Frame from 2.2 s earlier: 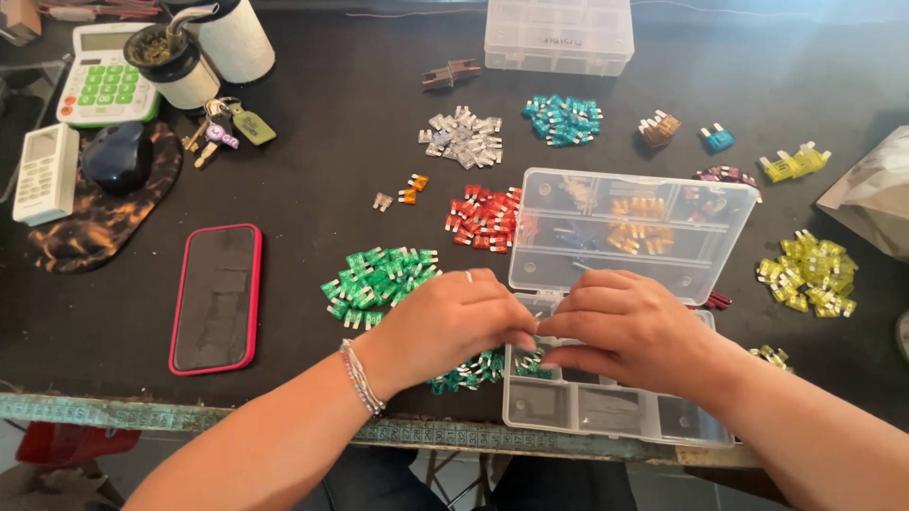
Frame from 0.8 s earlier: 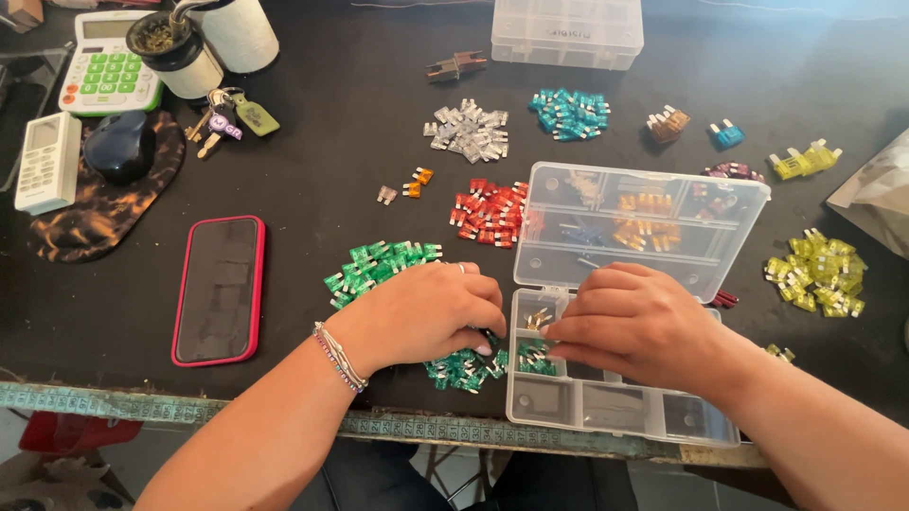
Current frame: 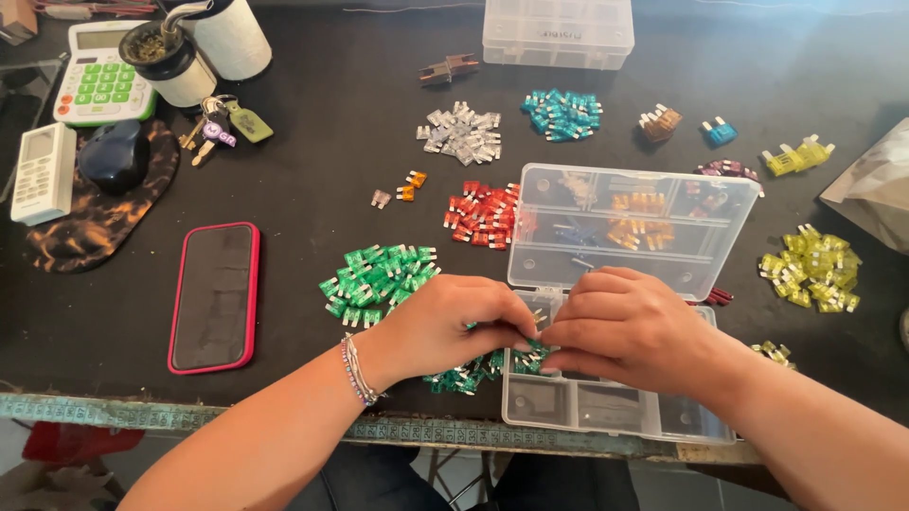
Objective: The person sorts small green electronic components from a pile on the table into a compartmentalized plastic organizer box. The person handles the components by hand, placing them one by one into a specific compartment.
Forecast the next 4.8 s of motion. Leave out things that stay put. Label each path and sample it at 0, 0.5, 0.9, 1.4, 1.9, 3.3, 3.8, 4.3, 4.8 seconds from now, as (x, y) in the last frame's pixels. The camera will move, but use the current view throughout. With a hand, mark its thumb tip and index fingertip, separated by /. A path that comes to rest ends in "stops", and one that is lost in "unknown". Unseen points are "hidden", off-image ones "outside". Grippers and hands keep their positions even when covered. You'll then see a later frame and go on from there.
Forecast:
small green blade fuse: hidden hidden (470, 319) (501, 332) (539, 348) hidden hidden hidden hidden
small green blade fuse: hidden hidden hidden hidden hidden hidden hidden (447, 321) (523, 330)
left hand: (527, 341)/(532, 334) (530, 342)/(533, 332) (470, 328)/(469, 317) (497, 317)/(498, 312) (532, 339)/(542, 337) (526, 345)/(522, 336) (520, 341)/(523, 316) (443, 329)/(436, 317) (511, 329)/(521, 326)

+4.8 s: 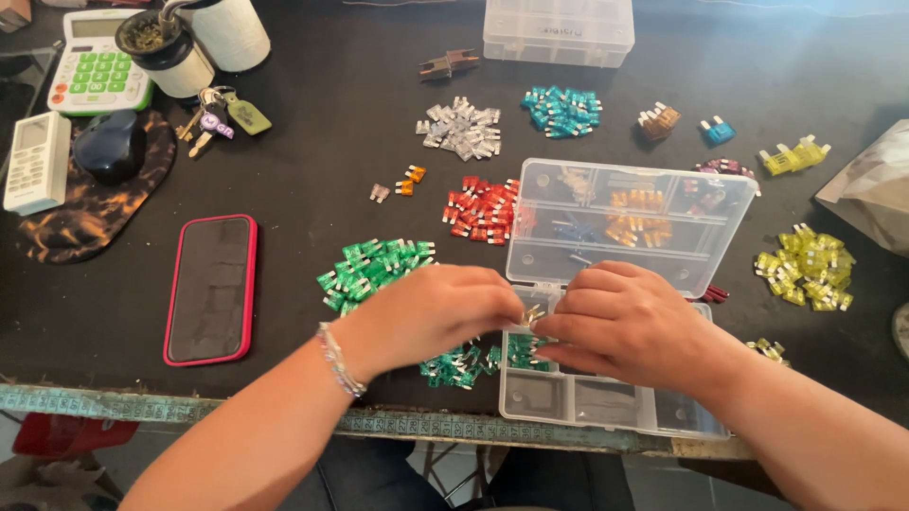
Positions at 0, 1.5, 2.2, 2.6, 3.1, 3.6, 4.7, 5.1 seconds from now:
small green blade fuse: hidden hidden (462, 333) (475, 327) (541, 338) hidden hidden hidden
small green blade fuse: hidden hidden hidden hidden hidden hidden (483, 336) (533, 311)
left hand: (511, 324)/(521, 321) (469, 337)/(462, 326) (451, 342)/(456, 324) (476, 329)/(475, 316) (533, 336)/(541, 329) (487, 330)/(487, 312) (488, 346)/(481, 334) (531, 305)/(541, 292)
right hand: (537, 349)/(544, 335) (542, 358)/(549, 344) (542, 355)/(550, 345) (539, 359)/(547, 345) (545, 347)/(553, 333) (550, 364)/(563, 345) (545, 356)/(558, 343) (552, 327)/(557, 322)

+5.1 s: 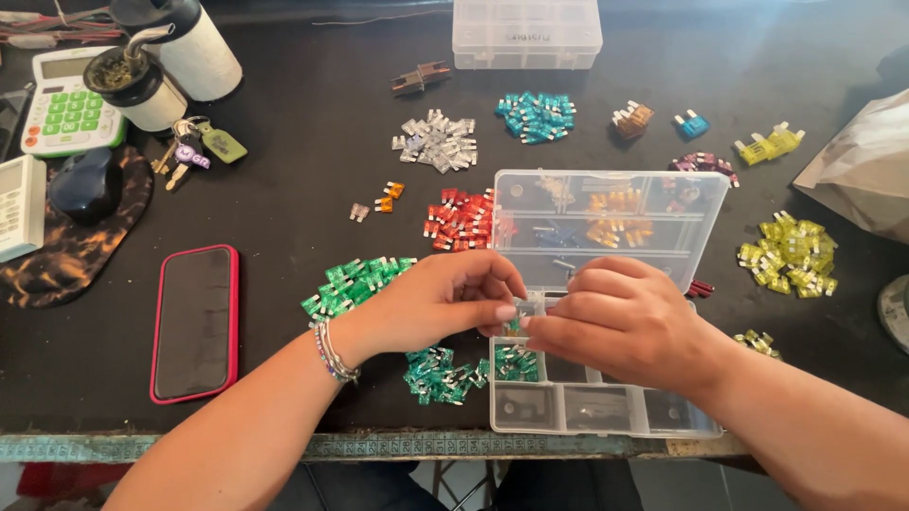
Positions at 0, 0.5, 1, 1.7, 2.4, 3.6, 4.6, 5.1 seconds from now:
small green blade fuse: hidden hidden (433, 341) (478, 340) (519, 352) hidden hidden hidden
small green blade fuse: hidden hidden hidden hidden hidden (440, 354) (523, 341) (522, 339)
left hand: (514, 316)/(524, 301) (516, 317)/(530, 310) (429, 341)/(438, 324) (479, 348)/(475, 335) (511, 344)/(507, 330) (431, 360)/(434, 347) (513, 334)/(519, 334) (510, 332)/(516, 331)
right hand: (533, 339)/(538, 332) (533, 333)/(539, 330) (522, 362)/(532, 353) (522, 358)/(532, 348) (528, 357)/(537, 350) (529, 361)/(540, 351) (530, 341)/(540, 337) (527, 342)/(538, 336)

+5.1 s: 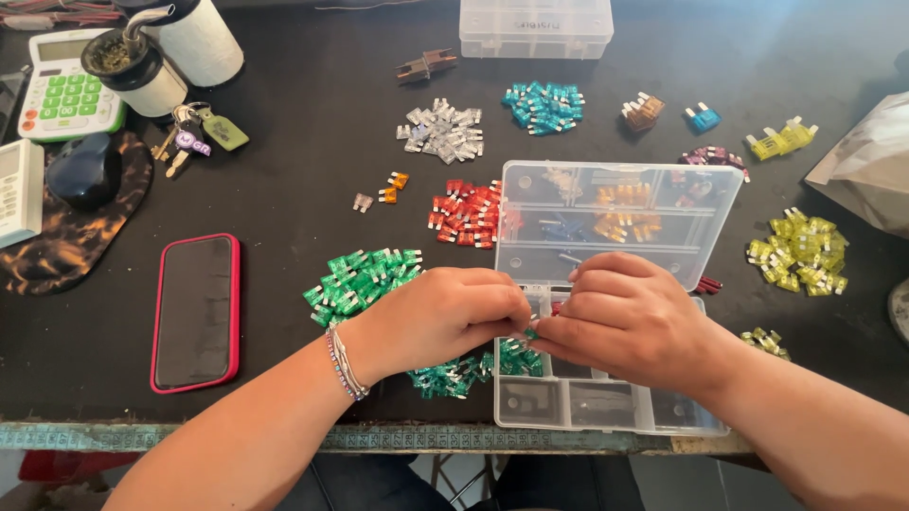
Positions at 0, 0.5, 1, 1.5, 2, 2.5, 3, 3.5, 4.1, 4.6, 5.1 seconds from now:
small green blade fuse: hidden (414, 334) (422, 332) (476, 314) (537, 337) hidden hidden hidden hidden hidden hidden
small green blade fuse: hidden hidden hidden hidden hidden (439, 346) (445, 344) (523, 342) (537, 347) hidden hidden
left hand: (516, 325)/(522, 325) (415, 330)/(423, 310) (415, 341)/(419, 331) (475, 316)/(480, 311) (531, 335)/(542, 327) (433, 348)/(442, 328) (435, 344)/(439, 334) (516, 341)/(515, 332) (531, 356)/(526, 328) (458, 354)/(471, 339) (464, 353)/(467, 348)
right hand: (535, 336)/(545, 330) (532, 347)/(541, 339) (536, 344)/(541, 337) (536, 344)/(544, 336) (536, 338)/(545, 330) (536, 360)/(546, 347) (537, 355)/(547, 343) (530, 359)/(538, 339) (538, 347)/(541, 338) (533, 358)/(535, 340) (533, 348)/(535, 336)

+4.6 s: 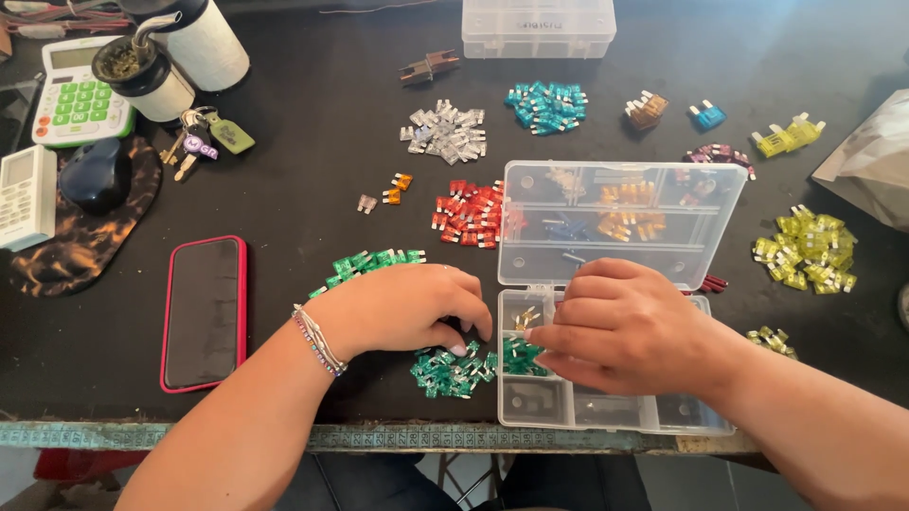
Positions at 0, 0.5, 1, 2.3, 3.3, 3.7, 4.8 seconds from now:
small green blade fuse: (472, 348) (472, 352) (539, 348) hidden hidden hidden hidden
small green blade fuse: hidden hidden hidden (473, 361) (534, 349) hidden hidden
small green blade fuse: hidden hidden hidden hidden hidden (466, 348) (536, 350)
left hand: (462, 353)/(475, 339) (468, 353)/(471, 347) (541, 350)/(551, 343) (464, 368)/(469, 350) (532, 350)/(542, 342) (476, 329)/(475, 323) (536, 361)/(541, 340)

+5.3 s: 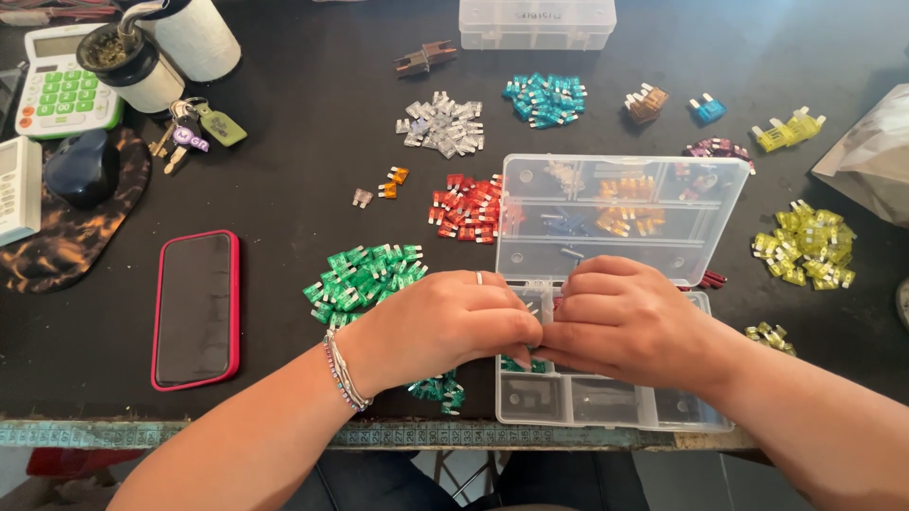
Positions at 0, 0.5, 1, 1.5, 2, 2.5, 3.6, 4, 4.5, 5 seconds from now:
small green blade fuse: hidden (445, 346) (472, 325) (530, 334) (533, 341) hidden hidden hidden hidden hidden
small green blade fuse: hidden hidden hidden hidden hidden (449, 344) (531, 357) (522, 349) hidden hidden
small green blade fuse: hidden hidden hidden hidden hidden hidden hidden hidden (436, 334) (479, 320)
left hand: (540, 356)/(539, 338) (440, 356)/(451, 336) (477, 341)/(473, 322) (531, 318)/(551, 282) (523, 329)/(544, 316) (441, 346)/(450, 310) (532, 356)/(522, 347) (521, 354)/(507, 335) (426, 343)/(435, 322) (479, 329)/(477, 317)
right hand: (537, 347)/(543, 338) (536, 343)/(544, 331) (536, 341)/(542, 332) (550, 334)/(548, 338) (545, 335)/(552, 335) (532, 349)/(540, 335) (535, 360)/(546, 347) (540, 358)/(549, 347) stops

